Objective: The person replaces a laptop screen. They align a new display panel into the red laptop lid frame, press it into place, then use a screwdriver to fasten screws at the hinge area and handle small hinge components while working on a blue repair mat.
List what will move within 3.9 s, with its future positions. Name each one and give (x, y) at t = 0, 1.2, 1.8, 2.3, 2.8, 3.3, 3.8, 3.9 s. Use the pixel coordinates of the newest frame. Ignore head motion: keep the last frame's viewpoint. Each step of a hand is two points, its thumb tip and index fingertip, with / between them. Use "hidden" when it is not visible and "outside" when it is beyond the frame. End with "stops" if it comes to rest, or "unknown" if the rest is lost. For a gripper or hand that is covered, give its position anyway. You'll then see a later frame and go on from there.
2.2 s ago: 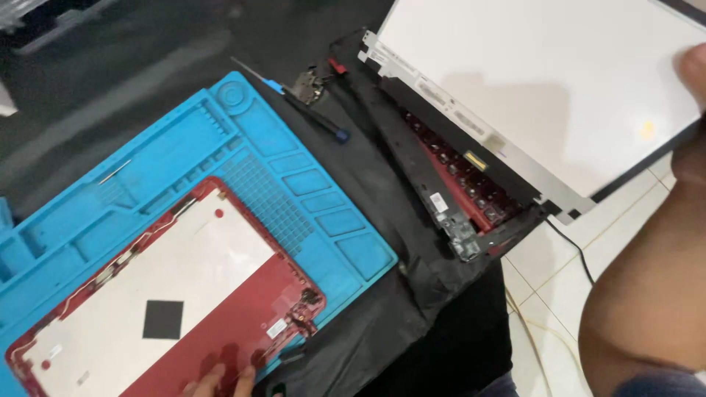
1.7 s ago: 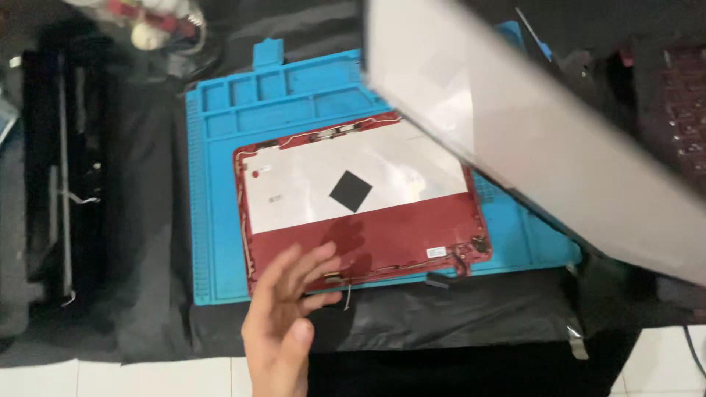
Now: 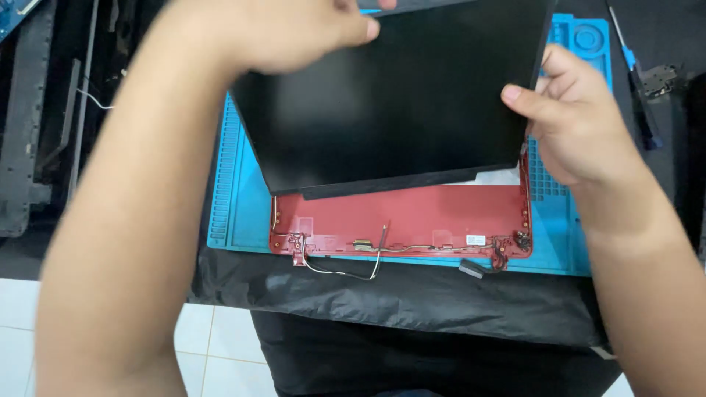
laptop display panel: (392, 97) (400, 161) (395, 169) (387, 177) (377, 183) (362, 181) (408, 164) (397, 170)
red laptop lid: (399, 190) (399, 190) (399, 190) (399, 190) (399, 190) (399, 190) (408, 167) (400, 171)
small round magnet with screws: (523, 238) (523, 238) (523, 238) (510, 239) (623, 268) (593, 180) stops
right hand: (507, 92)/(501, 60) (507, 116)/(536, 96) (519, 115)/(543, 81) (491, 246)/(511, 228) (573, 240)/(586, 228) (645, 195)/(655, 176) (512, 272)/(540, 202) (519, 273)/(539, 201)

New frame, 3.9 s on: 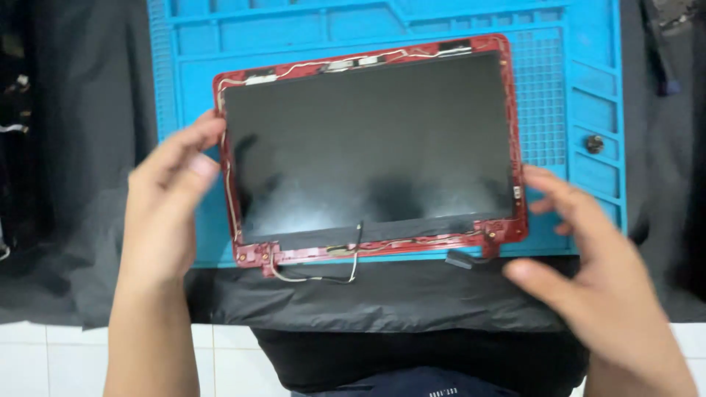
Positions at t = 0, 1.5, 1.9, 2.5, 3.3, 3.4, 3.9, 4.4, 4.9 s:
laptop display panel: (367, 151) (380, 303) (368, 258) (397, 203) (408, 197) (408, 197) (414, 191) (436, 47) (331, 6)
red laptop lid: (370, 153) (380, 303) (373, 258) (399, 203) (401, 190) stops
right hand: (509, 266)/(531, 180) (526, 316)/(490, 225) (561, 255)/(615, 177) (482, 291)/(488, 211) (497, 279)/(491, 224) (507, 278)/(506, 207) (499, 292)/(492, 196) (608, 53)/(640, 41) (477, 106)/(472, 102)

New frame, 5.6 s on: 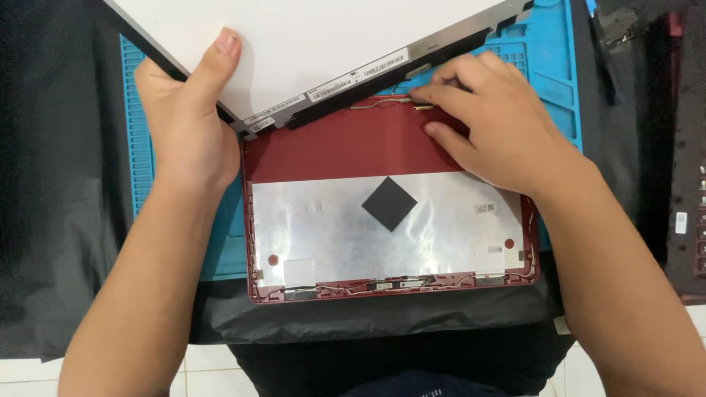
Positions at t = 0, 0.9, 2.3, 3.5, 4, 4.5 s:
laptop display panel: (314, 28) (311, 34) (259, 70) (256, 90) (254, 94) (252, 96)
left hand: (232, 45)/(229, 24) (223, 43)/(224, 25) (203, 87)/(202, 56) (192, 106)/(197, 83) (194, 114)/(200, 95) (207, 120)/(205, 103)
right hand: (428, 126)/(417, 97) (433, 115)/(410, 100) (426, 88)/(435, 78) (423, 86)/(454, 93) (420, 88)/(451, 96) (417, 87)/(455, 95)

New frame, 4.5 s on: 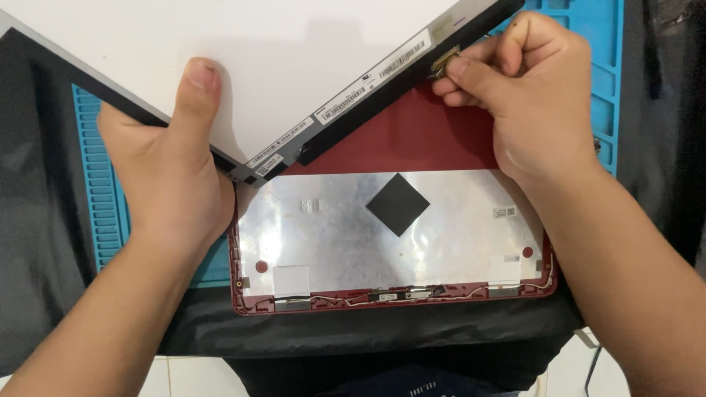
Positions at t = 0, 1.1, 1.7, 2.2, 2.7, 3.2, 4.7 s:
laptop display panel: (259, 50) (254, 58) (249, 60) (250, 63) (252, 67) (254, 57) (414, 200)
left hand: (205, 78)/(199, 54) (218, 95)/(200, 88) (178, 88)/(175, 76) (192, 90)/(175, 80) (216, 104)/(184, 92) (225, 107)/(183, 62) (284, 252)/(312, 180)
right hand: (457, 58)/(504, 74) (461, 58)/(507, 73) (446, 73)/(436, 74) (445, 69)/(435, 80) (448, 65)/(440, 77) (643, 27)/(583, 47) (521, 118)/(569, 112)

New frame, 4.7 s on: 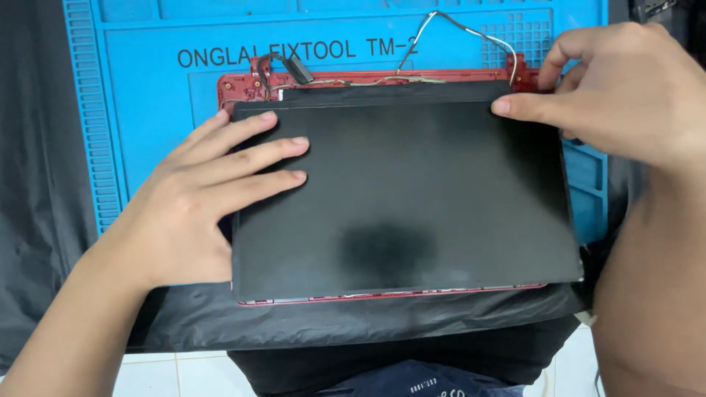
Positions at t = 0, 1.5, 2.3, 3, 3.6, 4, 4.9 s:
laptop display panel: (403, 193) (390, 186) (382, 184) (385, 185) (400, 197) stops
left hand: (275, 248)/(298, 177) (231, 278)/(247, 153) (250, 265)/(244, 173) (353, 291)/(344, 207) (393, 178)/(391, 80) (396, 175)/(391, 82) (386, 175)/(389, 77)
right hand: (506, 107)/(554, 100) (500, 108)/(565, 96) (498, 152)/(563, 105) (495, 80)/(485, 49) (435, 122)/(428, 87) (432, 128)/(429, 86) (649, 50)/(684, 29)

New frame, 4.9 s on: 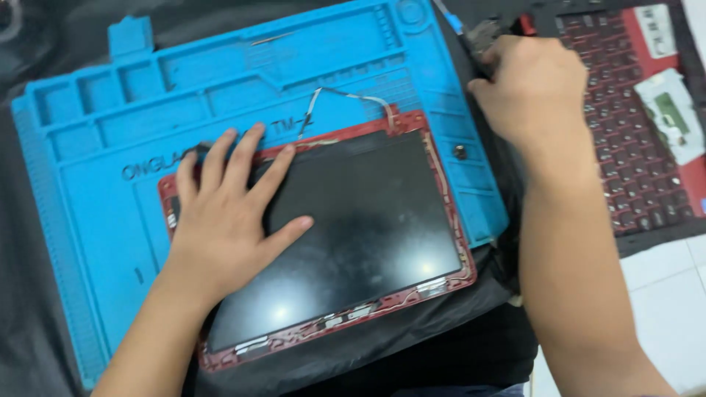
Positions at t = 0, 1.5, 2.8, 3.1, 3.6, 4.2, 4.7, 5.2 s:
small round magnet with screws: (460, 152) (460, 152) (477, 149) (454, 140) (457, 149) (455, 145) (451, 147) (448, 155)
black and blue screwdriver: (469, 46) (596, 143) (665, 117) (628, 145) (568, 146) (531, 176) (523, 184) (530, 203)
metal laptop hinge: (485, 34) (504, 115) (484, 38) stops
left hand: (309, 223)/(286, 150) (517, 128)/(522, 112) (475, 166)/(477, 145) (459, 154)/(461, 122) (466, 166)/(455, 136) (455, 153)/(461, 124) (449, 151)/(455, 126) (447, 158)/(449, 136)
right hand: (478, 80)/(493, 62) (651, 161)/(628, 155) outside/(681, 129) (704, 162)/(667, 129) (562, 134)/(569, 128) (466, 143)/(482, 125) (460, 145)/(474, 131) (463, 152)/(467, 140)

